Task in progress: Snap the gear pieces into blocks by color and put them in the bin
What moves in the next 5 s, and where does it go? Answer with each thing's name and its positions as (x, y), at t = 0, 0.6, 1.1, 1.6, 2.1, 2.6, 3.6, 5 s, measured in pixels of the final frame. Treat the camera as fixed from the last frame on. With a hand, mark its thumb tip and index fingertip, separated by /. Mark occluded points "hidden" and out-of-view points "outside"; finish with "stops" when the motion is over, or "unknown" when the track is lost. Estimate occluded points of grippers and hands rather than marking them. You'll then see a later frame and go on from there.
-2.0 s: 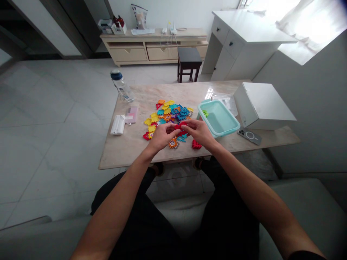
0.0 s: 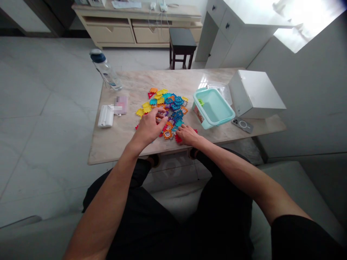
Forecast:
red square gear piece: hidden hidden hidden hidden (153, 124) (160, 112) (177, 112) (178, 112)
red square gear piece: hidden hidden hidden hidden hidden hidden (159, 124) (150, 108)
left hand: (167, 118)/(166, 113) (158, 117)/(157, 115) (146, 116)/(147, 114) (148, 128)/(150, 124) (149, 129)/(152, 127) (160, 115)/(160, 111) (168, 128)/(163, 124) (151, 109)/(152, 109)
right hand: (179, 142)/(178, 136) (180, 144)/(178, 136) (180, 143)/(179, 136) (177, 129)/(179, 127) (185, 124)/(185, 123) (181, 124)/(177, 117) (175, 114)/(180, 119) (179, 114)/(183, 121)

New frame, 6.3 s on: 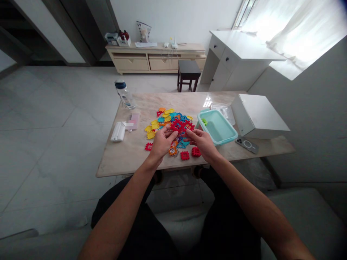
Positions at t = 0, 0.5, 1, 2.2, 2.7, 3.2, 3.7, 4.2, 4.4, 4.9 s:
red square gear piece: (186, 127) (185, 129) (185, 131) (189, 141) (187, 141) stops
red square gear piece: (177, 126) (182, 129) (182, 131) (187, 141) stops
left hand: (182, 131)/(176, 129) (183, 131)/(182, 137) (183, 133)/(183, 138) (190, 141)/(190, 141) (189, 139)/(191, 140) (190, 140)/(190, 142) (188, 138)/(189, 140) (189, 140)/(188, 138) stops
right hand: (186, 130)/(186, 135) (186, 130)/(182, 139) (183, 132)/(185, 144) (180, 150)/(179, 134) (181, 150)/(180, 134) (182, 150)/(181, 130) (183, 147)/(183, 133) (183, 149)/(184, 127) (182, 150)/(183, 127) (184, 147)/(183, 133)

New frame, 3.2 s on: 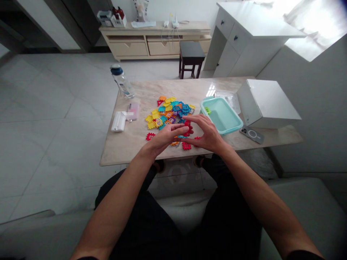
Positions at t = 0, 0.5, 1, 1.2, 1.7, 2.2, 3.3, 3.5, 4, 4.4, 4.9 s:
left hand: (190, 129)/(191, 131) (189, 127)/(190, 129) (190, 128)/(189, 128) (190, 128)/(189, 127) (188, 128)/(189, 126) (188, 127)/(187, 122) (189, 127)/(188, 122) (188, 127)/(188, 122) (189, 130)/(190, 128) stops
right hand: (182, 139)/(182, 119) (184, 136)/(183, 121) (183, 139)/(184, 114) (183, 139)/(184, 115) (184, 136)/(183, 122) (186, 135)/(184, 121) (184, 137)/(182, 122) (184, 138)/(182, 120) (186, 134)/(184, 118) stops

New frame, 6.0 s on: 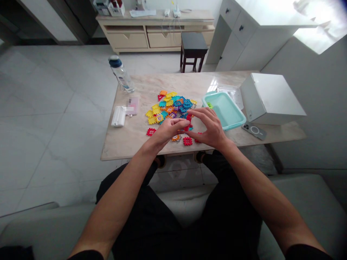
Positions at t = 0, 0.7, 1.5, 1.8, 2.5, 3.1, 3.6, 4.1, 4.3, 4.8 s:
red square gear piece: (189, 121) (191, 121) (190, 121) (190, 121) (186, 136) (187, 141) stops
red square gear piece: (188, 121) (190, 121) (189, 121) (189, 121) (186, 138) (187, 142) stops
left hand: (192, 123)/(189, 126) (191, 123)/(192, 126) (191, 123)/(190, 126) (191, 124)/(191, 127) (162, 98)/(163, 104) (163, 104)/(161, 103) (165, 105)/(162, 102) (165, 106)/(161, 103) (157, 102)/(156, 102) (150, 125)/(150, 123)
right hand: (187, 130)/(185, 112) (188, 128)/(186, 114) (187, 129)/(184, 112) (187, 129)/(184, 114) (186, 142)/(188, 135) (189, 146)/(191, 140) (189, 145)/(190, 140) (189, 147)/(189, 139) (190, 146)/(189, 133) (193, 133)/(193, 124)

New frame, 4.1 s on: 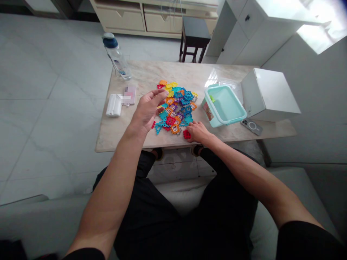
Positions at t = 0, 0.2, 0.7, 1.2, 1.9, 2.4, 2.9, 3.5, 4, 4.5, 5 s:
red square gear piece: (153, 125) (153, 125) (153, 125) (152, 124) (158, 120) (159, 118) (181, 120) (187, 120) (190, 130) (188, 133) (188, 133)
left hand: (170, 94)/(165, 91) (161, 90)/(160, 90) (150, 116)/(149, 114) (149, 131)/(148, 121) (157, 128)/(155, 120) (158, 122)/(156, 123) (179, 123)/(177, 118) (182, 124)/(181, 120) (178, 115)/(179, 113) stops
right hand: (188, 140)/(189, 132) (189, 139)/(189, 126) (194, 126)/(194, 117) (196, 126)/(196, 120) (193, 125)/(194, 120) (191, 127)/(192, 123) (184, 125)/(180, 108) (184, 126)/(181, 116) (188, 135)/(190, 128) (188, 137)/(189, 133) (188, 137)/(189, 133)

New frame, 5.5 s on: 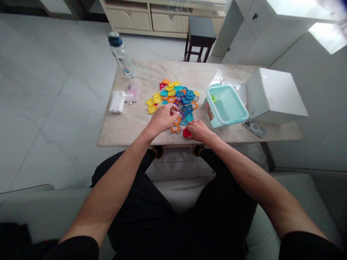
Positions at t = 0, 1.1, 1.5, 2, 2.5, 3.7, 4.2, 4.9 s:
red square gear piece: (171, 121) (171, 121) (170, 119) (177, 105) (186, 109) (188, 131) stops
left hand: (177, 114)/(178, 112) (168, 123)/(172, 118) (170, 123)/(170, 119) (177, 107)/(175, 106) (189, 112)/(182, 114) (174, 99)/(175, 98) stops
right hand: (187, 136)/(189, 131) (189, 127)/(191, 121) (192, 126)/(194, 122) (188, 123)/(189, 115) (182, 114)/(185, 104) (187, 136)/(189, 130) stops

